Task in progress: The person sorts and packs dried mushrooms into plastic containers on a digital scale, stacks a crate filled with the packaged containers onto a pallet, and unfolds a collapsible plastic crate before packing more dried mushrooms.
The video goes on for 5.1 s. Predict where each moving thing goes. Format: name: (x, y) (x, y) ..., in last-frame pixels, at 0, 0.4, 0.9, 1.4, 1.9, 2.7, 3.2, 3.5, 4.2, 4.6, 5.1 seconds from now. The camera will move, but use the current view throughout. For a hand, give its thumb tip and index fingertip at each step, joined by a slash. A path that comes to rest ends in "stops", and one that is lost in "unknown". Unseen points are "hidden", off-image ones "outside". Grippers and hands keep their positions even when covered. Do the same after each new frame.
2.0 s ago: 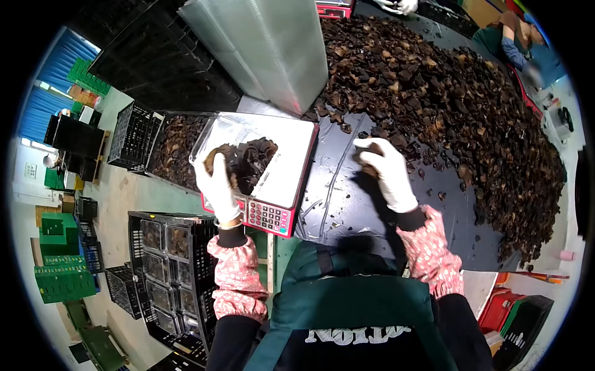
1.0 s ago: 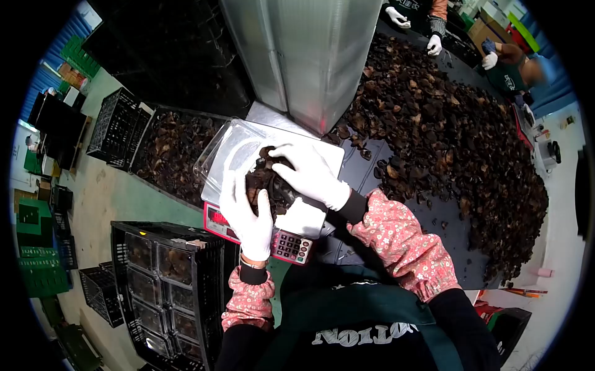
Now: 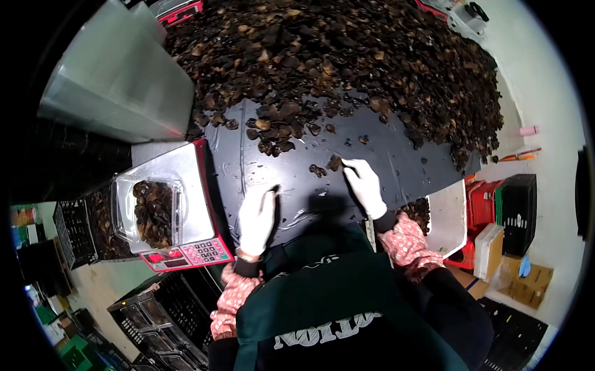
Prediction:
left hand: (271, 195)/(273, 187) (323, 176)/(317, 172) (311, 186)/(315, 174) (286, 194)/(293, 185) (253, 189)/(256, 180) (200, 241)/(201, 233) (209, 245)/(206, 239) (197, 245)/(188, 240) (222, 252)/(221, 242) (196, 261)/(196, 250) (196, 252)/(198, 243)
right hand: (347, 170)/(345, 161) (352, 164)/(355, 159) (361, 141)/(363, 131) (315, 156)/(316, 156) (275, 170)/(262, 165) (148, 220)/(124, 210) (135, 199)/(128, 196) (130, 196)/(130, 188) (248, 163)/(233, 160) (150, 202)/(139, 192) (150, 183)/(149, 185)

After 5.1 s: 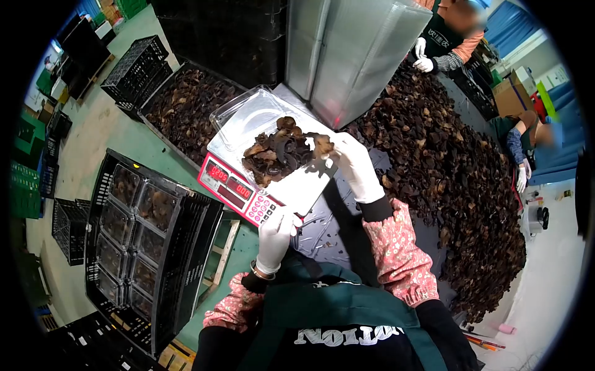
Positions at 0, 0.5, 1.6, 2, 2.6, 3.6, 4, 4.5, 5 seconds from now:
clear plastic clamshell container: (265, 140) (265, 140) (268, 138) (274, 151) (276, 181) (142, 244) hidden hidden hidden
brown mushroom piece: (323, 147) (411, 284) hidden hidden hidden hidden hidden hidden hidden
left hand: (288, 214)/(297, 210) (337, 233)/(343, 229) (251, 184)/(238, 167) (241, 182)/(243, 168) (239, 218)/(233, 197) (128, 238)/(124, 252) (370, 6)/(379, 0) (412, 4)/(398, 4) outside
right hand: (336, 140)/(327, 138) (418, 272)/(414, 280) (277, 92)/(284, 90) (313, 150)/(319, 132) (323, 194)/(318, 202) (333, 245)/(325, 241) (357, 257)/(357, 251) (374, 256)/(372, 252) (388, 187)/(395, 180)

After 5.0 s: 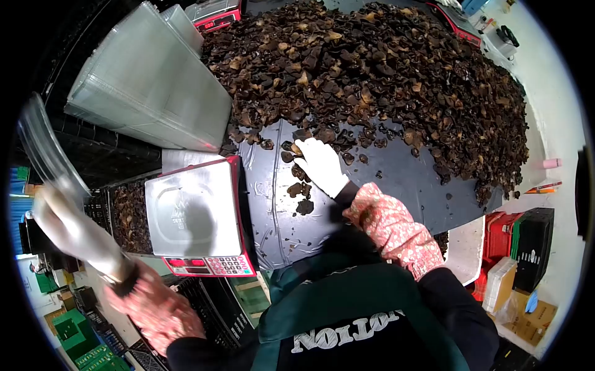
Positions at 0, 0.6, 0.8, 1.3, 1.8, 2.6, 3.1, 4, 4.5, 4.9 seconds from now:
clear plastic clamshell container: (51, 153) (184, 210) stops
large tan mushroom piece: (297, 148) (297, 169) (269, 199) hidden hidden (201, 219) stops
handful of dark mushrooms: hidden hidden hidden hidden hidden hidden hidden (287, 220) (319, 148) (266, 198)
handful of dark mushrooms: hidden hidden hidden hidden hidden (294, 160) (383, 172) (348, 176) (358, 139) (352, 141)
left hand: (54, 189)/(55, 183) (223, 240)/(213, 235) (262, 201)/(278, 196) (275, 206)/(276, 198) (301, 192)/(293, 190) (202, 220)/(191, 212) (315, 216)/(311, 203) (281, 200)/(290, 211) (322, 146)/(317, 142) (252, 193)/(263, 187)
right hand: (297, 159)/(298, 145) (307, 164)/(300, 166) (282, 202)/(277, 199) (297, 155)/(289, 152) (360, 165)/(354, 158) (297, 158)/(296, 156) (388, 166)/(379, 160) (348, 183)/(341, 169) (363, 147)/(357, 135) (350, 142)/(344, 133)

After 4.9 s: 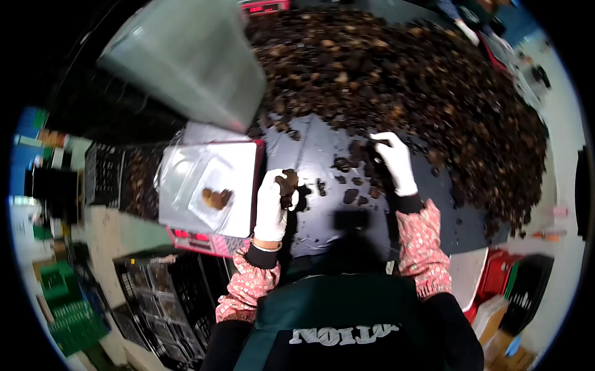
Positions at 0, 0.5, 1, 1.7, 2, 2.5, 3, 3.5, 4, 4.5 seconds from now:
handful of dark mushrooms: (288, 185) (208, 201) hidden hidden hidden hidden hidden hidden hidden hidden
handful of dark mushrooms: (379, 148) (202, 185) (216, 181) hidden hidden hidden hidden hidden hidden hidden
handful of dark mushrooms: hidden hidden hidden hidden (331, 178) (355, 160) (329, 175) (327, 188) hidden hidden
handful of dark mushrooms: hidden hidden hidden hidden (392, 188) (372, 180) (412, 212) (376, 175) (420, 211) (368, 213)
left hand: (277, 178)/(287, 174) (192, 197)/(189, 189) (192, 205)/(186, 191) (343, 176)/(338, 170) (329, 183)/(329, 177) (358, 160)/(351, 149) (326, 180)/(332, 167) (338, 187)/(336, 187) (344, 204)/(343, 198) (356, 210)/(355, 202)
right hand: (378, 148)/(373, 139) (206, 188)/(197, 185) (265, 177)/(249, 169) (372, 180)/(374, 180) (389, 191)/(396, 179) (367, 185)/(372, 179) (426, 196)/(421, 186) (377, 176)/(383, 173) (429, 209)/(423, 193) (371, 217)/(372, 206)

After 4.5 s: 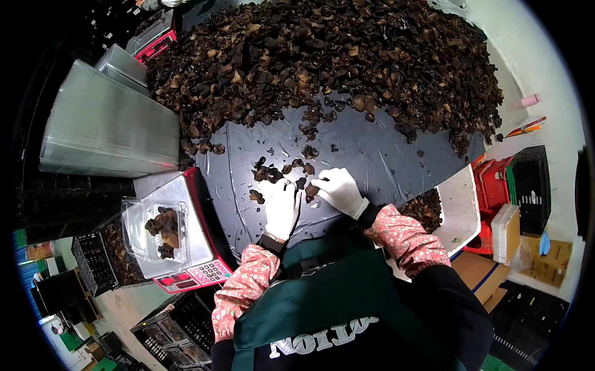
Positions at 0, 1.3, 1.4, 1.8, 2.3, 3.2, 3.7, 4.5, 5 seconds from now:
handful of dark mushrooms: (312, 189) (148, 237) hidden hidden hidden hidden hidden hidden hidden
handful of dark mushrooms: hidden hidden hidden (267, 173) (264, 166) (237, 203) (228, 205) (254, 171) (264, 191)
handful of dark mushrooms: hidden hidden hidden hidden (344, 160) (283, 169) (289, 167) (298, 163) (348, 166)
left hand: (300, 191)/(294, 184) (159, 248)/(145, 244) (163, 248)/(152, 243) (189, 240)/(183, 230) (277, 178)/(273, 172) (238, 210)/(231, 201) (228, 213)/(219, 195) (257, 170)/(252, 163) (261, 188)/(264, 191)
right hand: (318, 191)/(314, 180) (146, 232)/(133, 225) (162, 205)/(156, 201) (324, 150)/(323, 142) (353, 156)/(343, 150) (277, 171)/(275, 167) (251, 201)/(244, 187) (301, 164)/(296, 156) (343, 153)/(338, 152)

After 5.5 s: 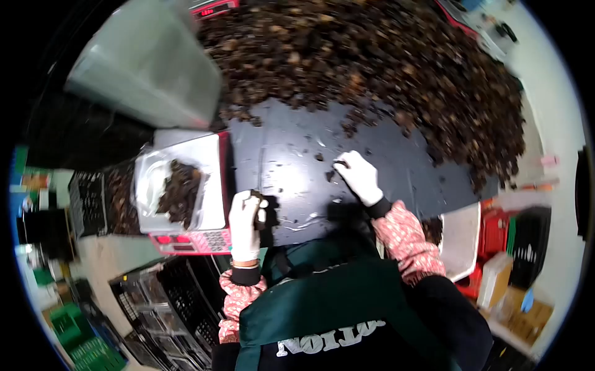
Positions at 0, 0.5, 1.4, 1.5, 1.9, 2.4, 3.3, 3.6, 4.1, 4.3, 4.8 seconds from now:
handful of dark mushrooms: (258, 199) (151, 222) hidden hidden hidden hidden hidden hidden hidden hidden hidden
handful of dark mushrooms: (340, 166) (189, 175) hidden hidden hidden hidden hidden hidden hidden hidden hidden
small brown mushroom piece: hidden hidden hidden hidden hidden hidden (159, 177) (248, 158) (289, 176) hidden hidden
left hand: (255, 198)/(257, 195) (143, 222)/(145, 218) (179, 209)/(147, 203) (175, 215)/(148, 208) (241, 227)/(241, 211) outside (180, 363)/(149, 332) outside/(181, 351) (262, 250)/(256, 232) (218, 241)/(223, 238) (171, 243)/(164, 233)
right hand: (337, 167)/(341, 162) (183, 178)/(180, 170) (176, 175)/(153, 176) (179, 179)/(156, 179) (269, 148)/(257, 146) (276, 165)/(266, 165) (160, 168)/(159, 165) (251, 149)/(245, 150) (297, 165)/(281, 154) (285, 162)/(272, 166) (177, 170)/(173, 168)

